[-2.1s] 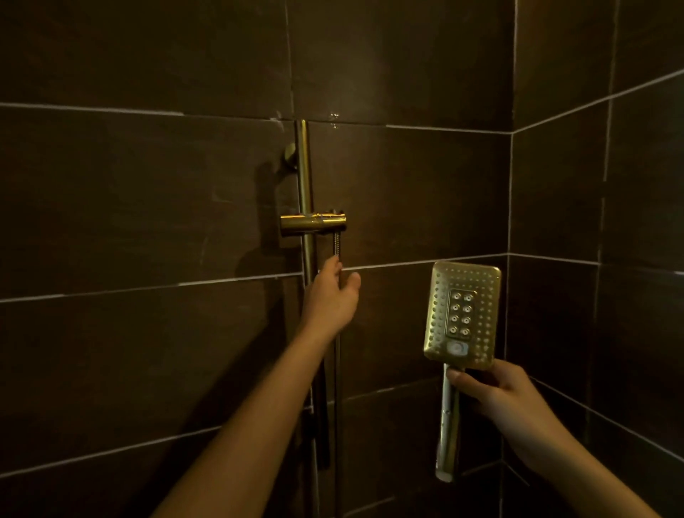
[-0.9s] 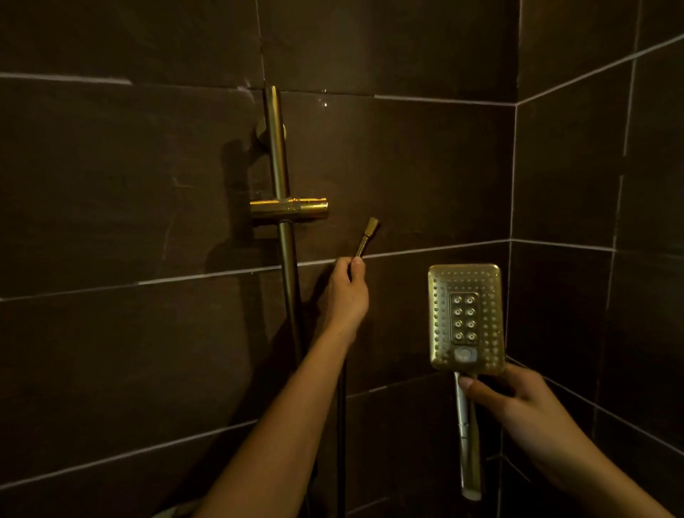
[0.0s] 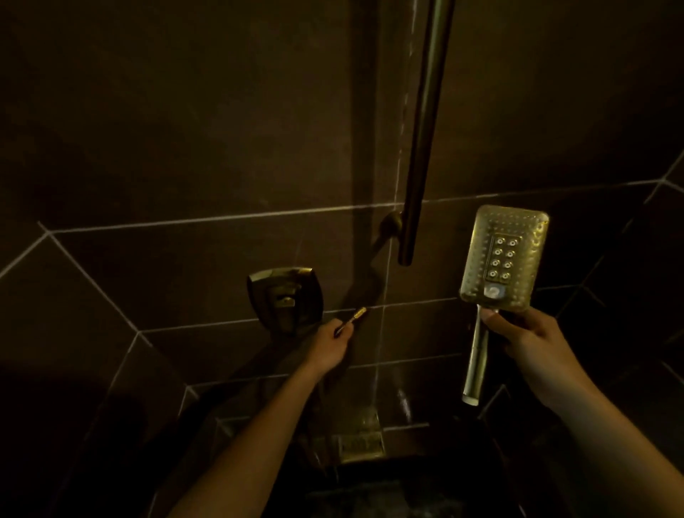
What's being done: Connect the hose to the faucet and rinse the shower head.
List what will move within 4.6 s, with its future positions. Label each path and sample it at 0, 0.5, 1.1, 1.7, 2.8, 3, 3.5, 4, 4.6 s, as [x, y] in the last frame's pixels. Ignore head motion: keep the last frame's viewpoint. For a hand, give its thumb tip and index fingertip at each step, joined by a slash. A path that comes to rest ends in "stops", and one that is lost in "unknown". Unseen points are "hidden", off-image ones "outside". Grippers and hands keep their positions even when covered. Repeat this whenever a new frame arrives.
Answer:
rectangular metal shower head: [498, 278] [450, 322] [444, 335] [452, 364] [479, 391] [480, 386] [487, 379] stops
flexible metal shower hose: [344, 326] [275, 404] [298, 334] [388, 381] [452, 357] [449, 356] [469, 379] [480, 369] [434, 410]
left hand: [349, 324]/[351, 340] [302, 326]/[304, 338] [304, 329]/[304, 339] [397, 379]/[395, 392] [456, 360]/[450, 358] [454, 359]/[447, 357] [476, 381]/[471, 383] [488, 371]/[482, 368] [472, 360]/[467, 362]
right hand: [485, 309]/[477, 300] [445, 350]/[437, 340] [440, 362]/[433, 351] [451, 388]/[442, 387] [482, 408]/[474, 408] [483, 404]/[476, 404] [488, 401]/[480, 400] stops

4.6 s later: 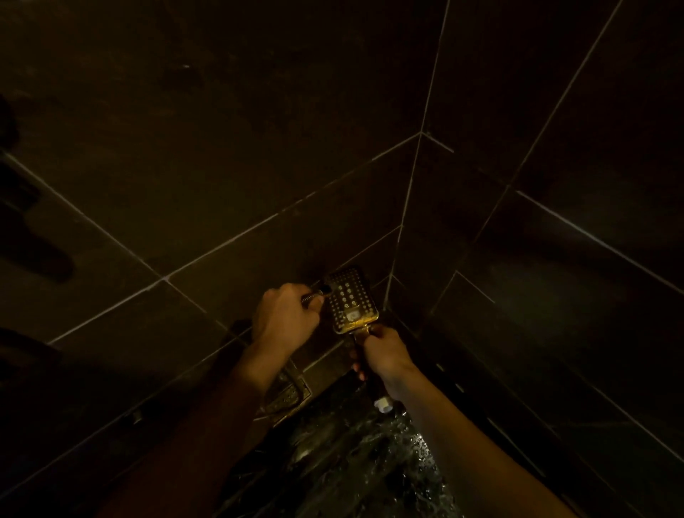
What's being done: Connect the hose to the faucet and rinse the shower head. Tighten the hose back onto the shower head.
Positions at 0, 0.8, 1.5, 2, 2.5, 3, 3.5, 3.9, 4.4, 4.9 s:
rectangular metal shower head: [354, 310] [355, 306] [333, 297] [278, 297] [282, 293] [327, 249] [540, 60] hidden hidden hidden
flexible metal shower hose: [294, 390] [294, 388] [233, 418] outside outside outside outside outside outside hidden
left hand: [320, 297]/[317, 300] [327, 292]/[327, 295] [235, 346]/[237, 351] [51, 412]/[51, 421] [56, 404]/[59, 414] [131, 414]/[139, 415] [324, 427]/[311, 422] [567, 471]/[570, 477] outside unknown
right hand: [359, 332]/[350, 336] [361, 330]/[353, 333] [343, 325]/[332, 327] [293, 323]/[289, 311] [299, 327]/[311, 290] [340, 297]/[349, 270] [537, 201]/[492, 154] unknown

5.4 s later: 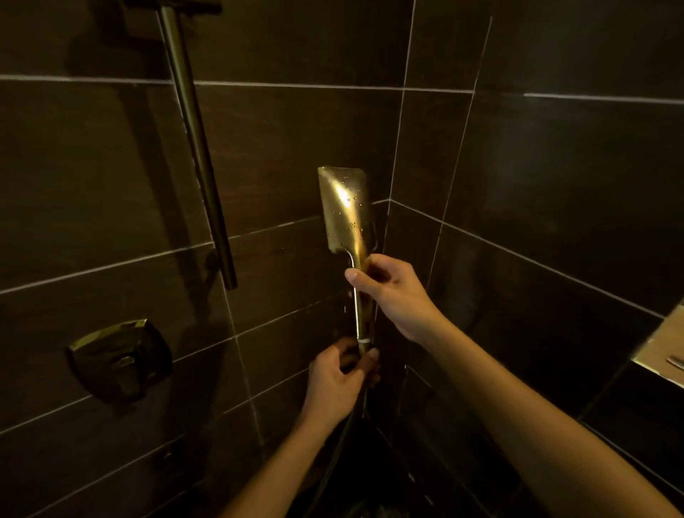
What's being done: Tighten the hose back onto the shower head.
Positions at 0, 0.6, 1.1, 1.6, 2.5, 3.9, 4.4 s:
rectangular metal shower head: [351, 229] [364, 230] [369, 235] [368, 226] [354, 235] [387, 236] [386, 238]
flexible metal shower hose: [342, 440] [335, 441] [338, 442] [333, 435] [342, 446] [343, 451] [339, 453]
left hand: [373, 353]/[373, 343] [363, 353]/[360, 344] [364, 358]/[365, 348] [362, 351]/[364, 343] [369, 363]/[372, 360] [368, 366]/[368, 355] [364, 364]/[365, 360]
right hand: [350, 273]/[349, 279] [344, 293]/[344, 270] [343, 303]/[343, 279] [348, 297]/[349, 282] [344, 308]/[353, 287] [354, 305]/[352, 281] [342, 314]/[357, 267]

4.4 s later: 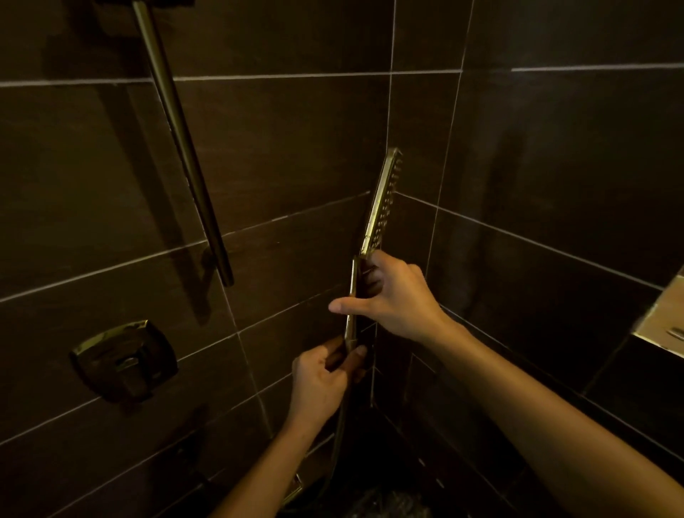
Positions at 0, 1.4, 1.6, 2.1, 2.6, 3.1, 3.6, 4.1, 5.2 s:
rectangular metal shower head: [374, 224] [325, 234] [324, 234] [367, 235] [359, 232] [346, 228] [333, 237] [357, 237] [379, 237]
flexible metal shower hose: [339, 440] [342, 450] [339, 452] [329, 459] [340, 461] [335, 457] [343, 459] [342, 456] [341, 463]
left hand: [360, 351]/[361, 348] [359, 365]/[362, 364] [361, 365]/[363, 366] [356, 368]/[359, 362] [358, 369]/[361, 366] [362, 367]/[364, 363] [365, 371]/[367, 365] [367, 370]/[369, 374] [365, 375]/[368, 376]
right hand: [333, 303]/[348, 255] [343, 311]/[332, 285] [333, 313]/[338, 284] [333, 316]/[347, 287] [340, 322]/[339, 293] [339, 307]/[343, 263] [345, 318]/[344, 288] [340, 314]/[352, 289] [352, 315]/[342, 292]

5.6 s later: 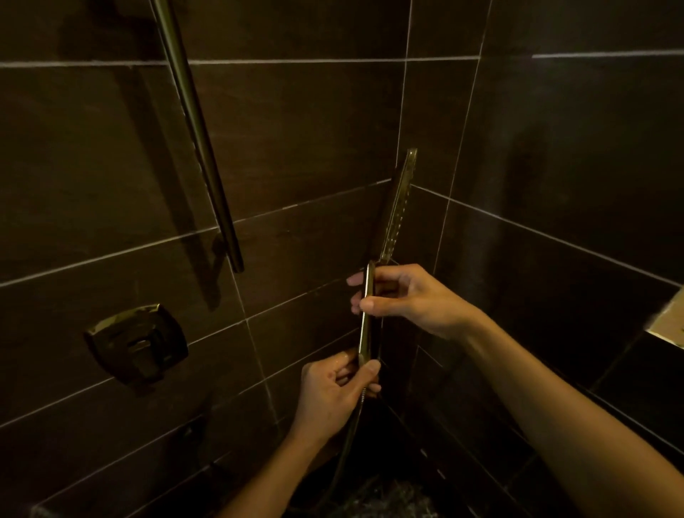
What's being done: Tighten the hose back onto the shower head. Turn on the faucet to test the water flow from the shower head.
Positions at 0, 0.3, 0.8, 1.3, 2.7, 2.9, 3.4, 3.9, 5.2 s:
rectangular metal shower head: [393, 228] [373, 225] [366, 217] [378, 222] [317, 307] [329, 317] [343, 327] [352, 328] [355, 326]
flexible metal shower hose: [347, 449] [346, 452] [359, 449] [351, 463] [250, 488] [266, 484] [271, 468] [271, 469] [280, 455]
left hand: [373, 364]/[375, 365] [377, 363]/[379, 366] [387, 369]/[389, 371] [419, 397]/[374, 412] [168, 363]/[158, 364] [153, 362]/[141, 366] [145, 367]/[144, 370] stops
right hand: [364, 304]/[350, 283] [349, 305]/[356, 295] [349, 271]/[356, 290] [340, 280]/[365, 307] [308, 332]/[313, 339] [323, 339]/[325, 344] [333, 346]/[337, 350] [343, 349]/[346, 351] [351, 345]/[353, 347]

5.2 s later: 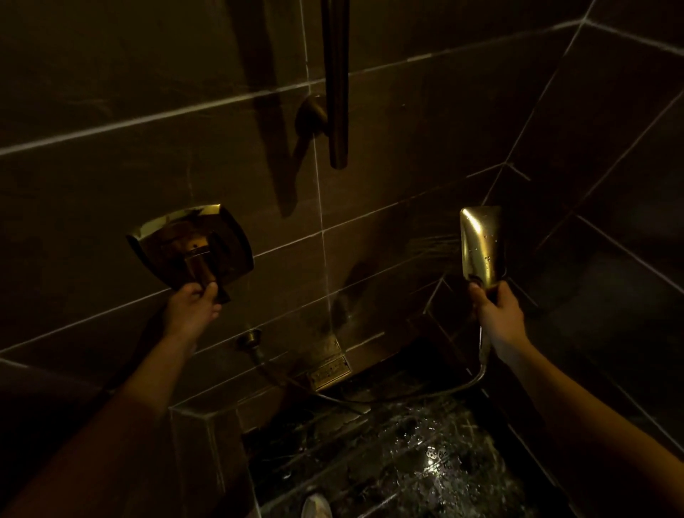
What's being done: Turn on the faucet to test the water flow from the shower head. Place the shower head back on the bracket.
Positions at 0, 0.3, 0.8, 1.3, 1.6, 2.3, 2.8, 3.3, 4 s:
rectangular metal shower head: [483, 261] [468, 270] [471, 256] [460, 266] [465, 267] [511, 264] [635, 200] [658, 137] outside
flexible metal shower hose: [374, 403] [371, 404] [358, 399] [365, 391] [378, 395] [433, 436] [583, 417] [562, 361] [465, 234]
left hand: [213, 285]/[206, 282] [212, 286]/[203, 283] [212, 287]/[213, 286] [218, 294]/[214, 288] [218, 292]/[211, 284] [379, 357]/[383, 349] [609, 312]/[624, 302] [609, 257]/[633, 234] [517, 58]/[517, 52]
right hand: [475, 286]/[475, 288] [462, 291]/[468, 301] [457, 284]/[457, 284] [451, 288]/[456, 295] [457, 292]/[463, 298] [510, 299]/[516, 304] [618, 238]/[583, 232] [621, 186]/[585, 174] outside

